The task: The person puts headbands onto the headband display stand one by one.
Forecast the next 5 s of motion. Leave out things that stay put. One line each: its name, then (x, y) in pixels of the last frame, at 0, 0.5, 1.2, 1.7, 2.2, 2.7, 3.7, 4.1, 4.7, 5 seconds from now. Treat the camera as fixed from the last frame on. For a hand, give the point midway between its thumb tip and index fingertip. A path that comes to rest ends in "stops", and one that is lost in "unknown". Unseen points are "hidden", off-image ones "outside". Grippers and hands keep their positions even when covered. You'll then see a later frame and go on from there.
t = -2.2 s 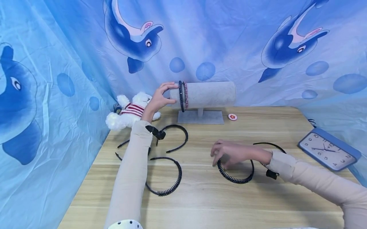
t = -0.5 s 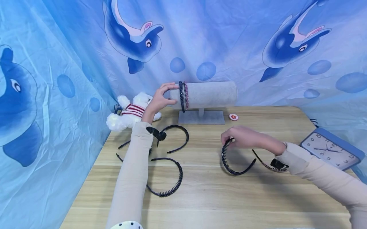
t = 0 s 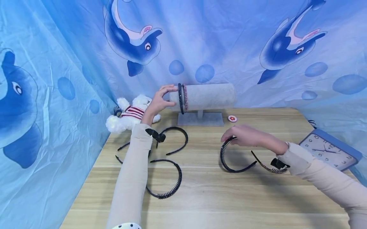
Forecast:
black toothed headband with rhinestones: (235, 155) (239, 136) (254, 118) (258, 107) (252, 97) (244, 91) (236, 95) (234, 95) stops
right hand: (225, 144) (235, 130) (259, 111) (265, 103) (260, 97) (247, 93) (235, 100) (233, 99) (231, 95) (231, 95)

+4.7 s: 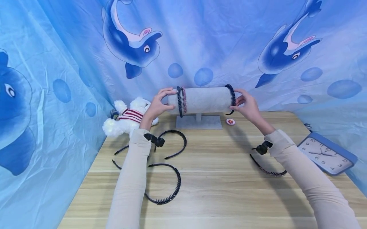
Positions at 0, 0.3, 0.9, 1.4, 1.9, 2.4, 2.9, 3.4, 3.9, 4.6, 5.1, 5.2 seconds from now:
black toothed headband with rhinestones: (232, 99) (231, 98) (231, 98) (227, 99) (226, 99) (224, 99) (224, 99) (219, 99) (213, 99) (209, 100) (206, 100) (205, 100)
right hand: (230, 98) (230, 98) (230, 97) (228, 97) (225, 97) (223, 97) (223, 97) (217, 97) (210, 97) (206, 96) (203, 96) (202, 96)

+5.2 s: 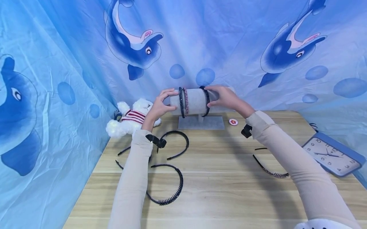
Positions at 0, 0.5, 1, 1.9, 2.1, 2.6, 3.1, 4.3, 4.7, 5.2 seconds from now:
black toothed headband with rhinestones: (206, 101) (201, 100) (197, 101) (192, 101) stops
black headband with pink beads: (271, 167) (271, 167) (271, 167) (271, 167) (271, 167) (271, 167) (271, 167) (275, 164) (273, 162) (264, 150)
right hand: (204, 96) (198, 96) (194, 96) (188, 95) (188, 95) (202, 107) (245, 135) (276, 152) (272, 149) (262, 135)

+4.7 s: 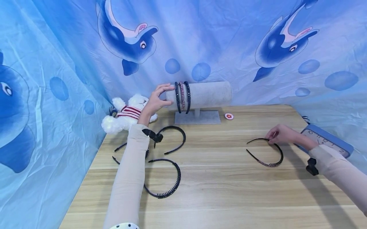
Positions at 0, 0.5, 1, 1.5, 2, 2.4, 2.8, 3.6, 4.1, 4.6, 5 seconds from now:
black headband with pink beads: (268, 153) (259, 141) (252, 136) (253, 123) (252, 108) (248, 102) (244, 97) (240, 94) (235, 93) (232, 93) (230, 93)
right hand: (266, 142) (257, 129) (253, 125) (256, 117) (257, 104) (252, 96) (246, 89) (234, 83) (229, 84) (228, 87) (228, 91)

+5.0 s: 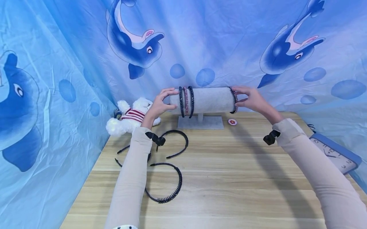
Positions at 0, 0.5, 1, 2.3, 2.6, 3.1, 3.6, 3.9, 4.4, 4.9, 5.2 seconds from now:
black headband with pink beads: (235, 99) (233, 99) (230, 100) (222, 99) (222, 99) (221, 99) (218, 99) (216, 99) (214, 99) stops
right hand: (232, 96) (231, 96) (228, 94) (220, 92) (221, 96) (220, 96) (215, 95) (213, 94) (211, 93) (213, 96) (212, 97)

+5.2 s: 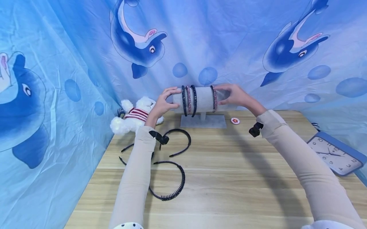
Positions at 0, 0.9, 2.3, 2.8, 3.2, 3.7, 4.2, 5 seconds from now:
black headband with pink beads: (214, 99) (207, 99) (201, 100) stops
right hand: (214, 96) (206, 94) (199, 93) (199, 93) (201, 97) (196, 122) (189, 133) (187, 138)

